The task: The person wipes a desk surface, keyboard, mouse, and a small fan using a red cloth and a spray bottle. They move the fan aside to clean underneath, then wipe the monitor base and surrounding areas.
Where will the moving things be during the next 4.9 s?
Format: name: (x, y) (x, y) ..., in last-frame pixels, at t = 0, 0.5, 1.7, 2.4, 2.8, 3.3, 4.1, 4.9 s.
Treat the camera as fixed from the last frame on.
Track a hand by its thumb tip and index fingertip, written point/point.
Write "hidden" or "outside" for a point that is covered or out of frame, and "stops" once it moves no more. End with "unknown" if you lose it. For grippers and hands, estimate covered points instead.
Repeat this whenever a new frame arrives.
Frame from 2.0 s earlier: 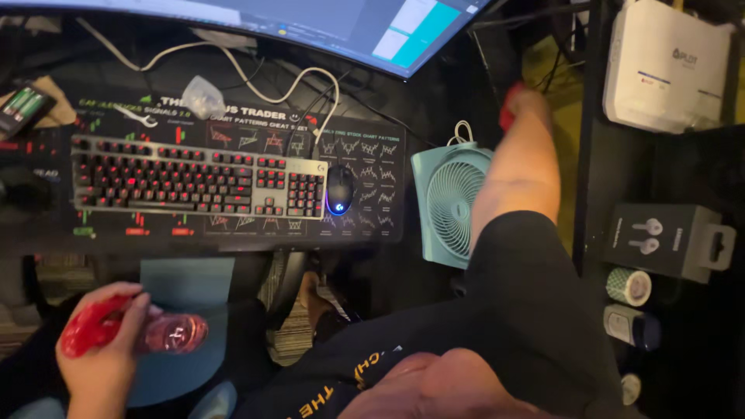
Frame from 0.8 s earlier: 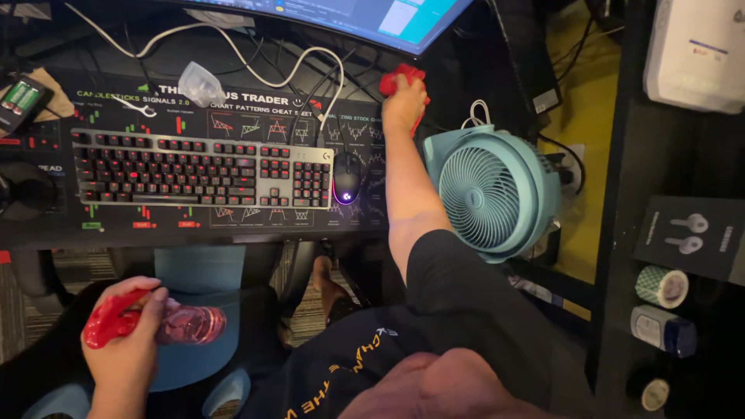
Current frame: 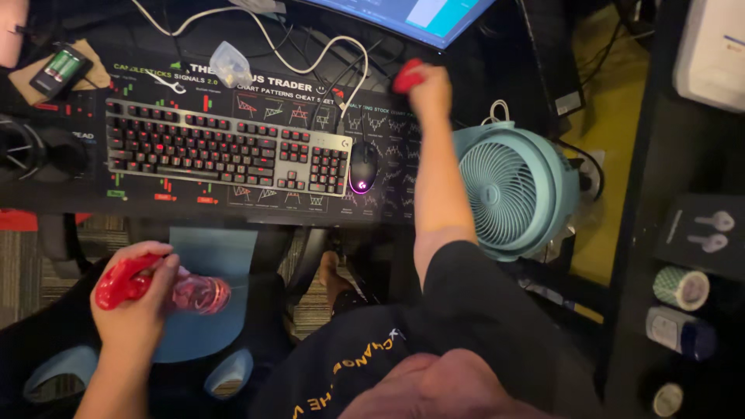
red cloth: (407, 77) (391, 138) (309, 297) (395, 154) (392, 124) (385, 210) (383, 196) (366, 111)
pink spray bottle with red trigger: (170, 289) (138, 314) (137, 297) (159, 300) (167, 296) (163, 312) (164, 311) (169, 316)
left hand: (174, 262)/(163, 249) (146, 283)/(135, 271) (155, 263)/(146, 253) (180, 265)/(174, 253) (187, 266)/(179, 255) (184, 279)/(177, 269) (185, 280)/(181, 268) (190, 286)/(184, 274)
right hand: (414, 86)/(408, 76) (397, 138)/(395, 131) (316, 284)/(317, 277) (403, 128)/(422, 122) (368, 128)/(394, 111) (365, 214)/(388, 195) (365, 201)/(371, 182) (350, 114)/(357, 92)

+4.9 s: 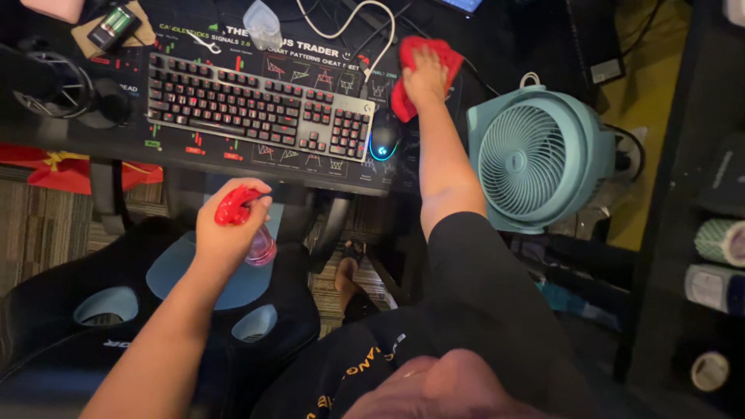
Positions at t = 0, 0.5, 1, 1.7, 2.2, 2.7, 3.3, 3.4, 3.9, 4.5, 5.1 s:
red cloth: (424, 70) (421, 71) (390, 57) (384, 54) (322, 35) (375, 65) (374, 40) (368, 37) (381, 46) (381, 68) (332, 43)
pink spray bottle with red trigger: (249, 228) (243, 233) (228, 235) (222, 242) (228, 241) (224, 237) (226, 243) (221, 241) (223, 249) (223, 250) (209, 249)
white cable: (362, 5) (362, 5) (349, 10) (346, 61) (297, 33) (326, 15) (292, 6) (292, 6) (292, 6) (292, 6) (363, 34)
left hand: (269, 201)/(265, 189) (263, 207)/(258, 195) (250, 209)/(244, 198) (243, 216)/(238, 205) (248, 217)/(247, 208) (248, 213)/(243, 202) (249, 220)/(244, 209) (246, 221)/(241, 211) (247, 227)/(242, 216) (246, 228)/(242, 218) (232, 227)/(229, 216)
right hand: (408, 72)/(416, 50) (416, 77)/(414, 56) (394, 47)/(389, 32) (380, 45)/(370, 29) (319, 19)/outside (388, 52)/(379, 27) (367, 49)/(357, 22) (366, 51)/(352, 26) (366, 47)/(349, 22) (385, 54)/(369, 20) (319, 37)/(307, 30)

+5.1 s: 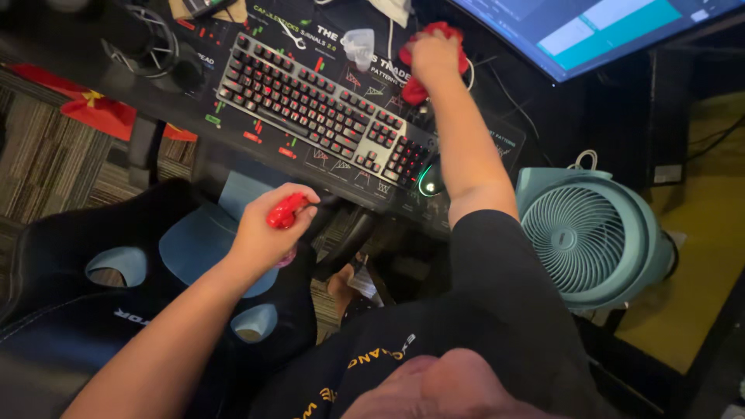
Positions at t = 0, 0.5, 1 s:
red cloth: (426, 61) (400, 64) (459, 142)
white face mask: (393, 9) (382, 6) (399, 27)
right hand: (417, 52)/(406, 41) (406, 47)/(392, 36) (463, 117)/(459, 108)

